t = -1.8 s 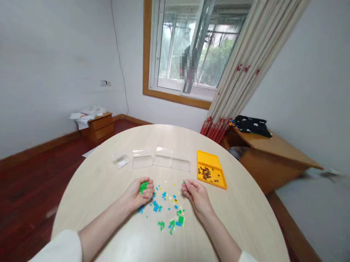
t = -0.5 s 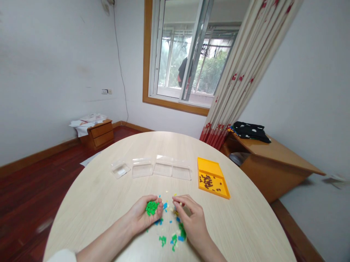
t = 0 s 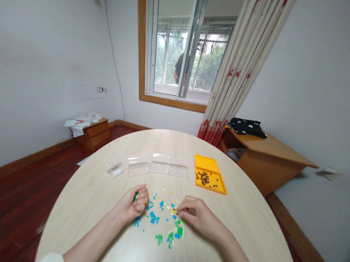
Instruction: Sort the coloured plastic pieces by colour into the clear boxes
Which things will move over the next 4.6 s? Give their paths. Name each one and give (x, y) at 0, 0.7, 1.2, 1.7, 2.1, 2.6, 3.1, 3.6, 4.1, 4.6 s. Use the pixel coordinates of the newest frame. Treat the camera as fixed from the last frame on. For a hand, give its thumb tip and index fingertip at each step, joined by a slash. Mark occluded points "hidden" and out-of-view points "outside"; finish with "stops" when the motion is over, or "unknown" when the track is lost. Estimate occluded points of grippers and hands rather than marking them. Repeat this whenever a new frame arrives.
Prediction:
handful of green plastic pieces: (136, 196) (135, 194) (136, 195) (138, 197) (146, 204) (150, 210) (144, 206) (147, 208) (148, 208) (150, 212)
flat green plastic piece: (180, 231) (180, 232) (183, 231) (178, 223) (181, 202) hidden hidden hidden hidden hidden
small green plastic piece: hidden hidden hidden hidden (184, 219) (184, 218) (184, 217) (181, 210) (179, 203) (165, 211)
left hand: (146, 185)/(137, 193) (146, 186)/(137, 192) (147, 187)/(138, 193) (148, 188)/(140, 194) (152, 194)/(156, 195) (156, 199)/(164, 204) (154, 197)/(151, 199) (154, 197)/(155, 199) (154, 197)/(159, 200) (158, 201)/(166, 207)
right hand: (180, 213)/(174, 215) (184, 241)/(177, 234) (184, 238)/(179, 238) (184, 224)/(179, 231) (181, 201)/(179, 201) (168, 208)/(164, 204) (186, 220)/(183, 220) (180, 206)/(180, 208) (176, 206)/(181, 201) (165, 212)/(165, 211)

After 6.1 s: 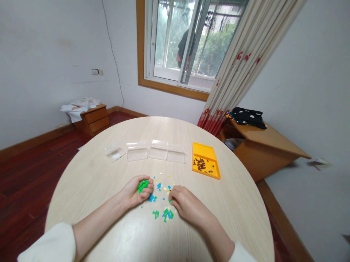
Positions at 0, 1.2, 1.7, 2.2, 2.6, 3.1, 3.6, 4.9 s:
handful of green plastic pieces: (143, 186) (143, 186) (143, 186) (143, 186) (143, 186) (144, 187) (149, 194) (141, 182)
small green plastic piece: (171, 201) (170, 197) (169, 195) (177, 181) (186, 174) (184, 175) (162, 189) hidden
left hand: (151, 178)/(148, 180) (150, 178)/(148, 181) (151, 178)/(148, 181) (150, 178)/(148, 180) (150, 178)/(147, 181) (151, 179)/(150, 180) (156, 184)/(162, 189) (148, 175)/(144, 179)
right hand: (173, 201)/(168, 204) (173, 200)/(168, 202) (172, 198)/(168, 201) (175, 181)/(176, 182) (185, 175)/(185, 174) (184, 175)/(185, 174) (165, 191)/(159, 190) (165, 196)/(163, 200)

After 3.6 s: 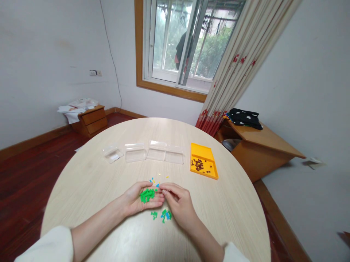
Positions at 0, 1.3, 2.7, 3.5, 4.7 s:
handful of green plastic pieces: (147, 195) (139, 183) (139, 183) (143, 188) (141, 186)
left hand: (155, 185)/(161, 190) (146, 176)/(142, 180) (146, 176)/(141, 179) (149, 179)/(148, 181) (149, 178)/(145, 183)
right hand: (163, 191)/(158, 190) (163, 197)/(161, 201) (191, 169)/(189, 173) (183, 173)/(183, 179) (165, 212)/(160, 216)

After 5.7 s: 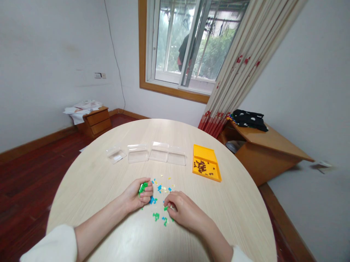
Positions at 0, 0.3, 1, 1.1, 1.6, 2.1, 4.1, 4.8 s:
handful of green plastic pieces: (143, 188) (143, 188) (143, 188) (143, 188) (144, 189) (149, 194) hidden (176, 157)
small green plastic piece: (166, 208) (169, 211) (167, 196) (172, 187) (191, 172) (181, 178) hidden hidden
left hand: (151, 179)/(147, 184) (152, 179)/(146, 184) (152, 179)/(146, 184) (151, 179)/(146, 184) (151, 180)/(148, 182) (156, 185)/(160, 186) unknown
right hand: (171, 208)/(163, 209) (172, 208)/(165, 213) (169, 197)/(167, 199) (173, 189)/(173, 189) (191, 174)/(191, 173) (179, 179)/(176, 183) (171, 188)/(170, 196) (169, 193)/(168, 201)

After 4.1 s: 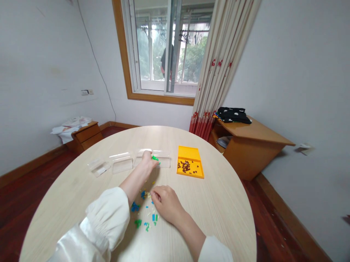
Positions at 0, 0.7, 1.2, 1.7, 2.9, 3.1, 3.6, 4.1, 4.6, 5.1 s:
pile of mixed coloured plastic pieces: (143, 210) (143, 210) (143, 210) (143, 210) (143, 211) (138, 210) (143, 209) (146, 208) (148, 201) (144, 196)
right hand: (153, 192)/(153, 201) (152, 198)/(151, 205) (157, 191)/(154, 197) (159, 185)/(158, 176) (146, 188)/(147, 178) (149, 204)/(148, 191) (153, 188)/(154, 180) (170, 189)/(168, 184) (164, 193)/(164, 184) (138, 206)/(137, 190)

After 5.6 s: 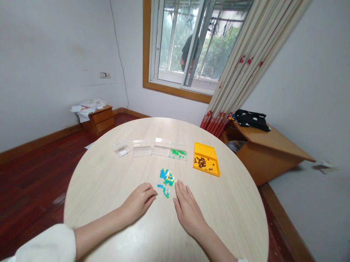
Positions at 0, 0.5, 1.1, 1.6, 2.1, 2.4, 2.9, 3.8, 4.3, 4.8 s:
left hand: (155, 196)/(158, 198) (160, 171)/(158, 175) (158, 184)/(162, 187) (157, 182)/(161, 184) (153, 185)/(161, 188) (151, 188)/(162, 192) (152, 184)/(162, 184) (160, 197)/(163, 202) (160, 201)/(160, 204) (157, 170)/(155, 172)
right hand: (175, 198)/(174, 182) (173, 186)/(168, 173) (175, 191)/(164, 187) (173, 193)/(162, 190) (177, 190)/(167, 189) (178, 189)/(169, 191) (179, 189)/(168, 187) (174, 194)/(162, 191) (176, 192)/(164, 188) (173, 194)/(162, 192)

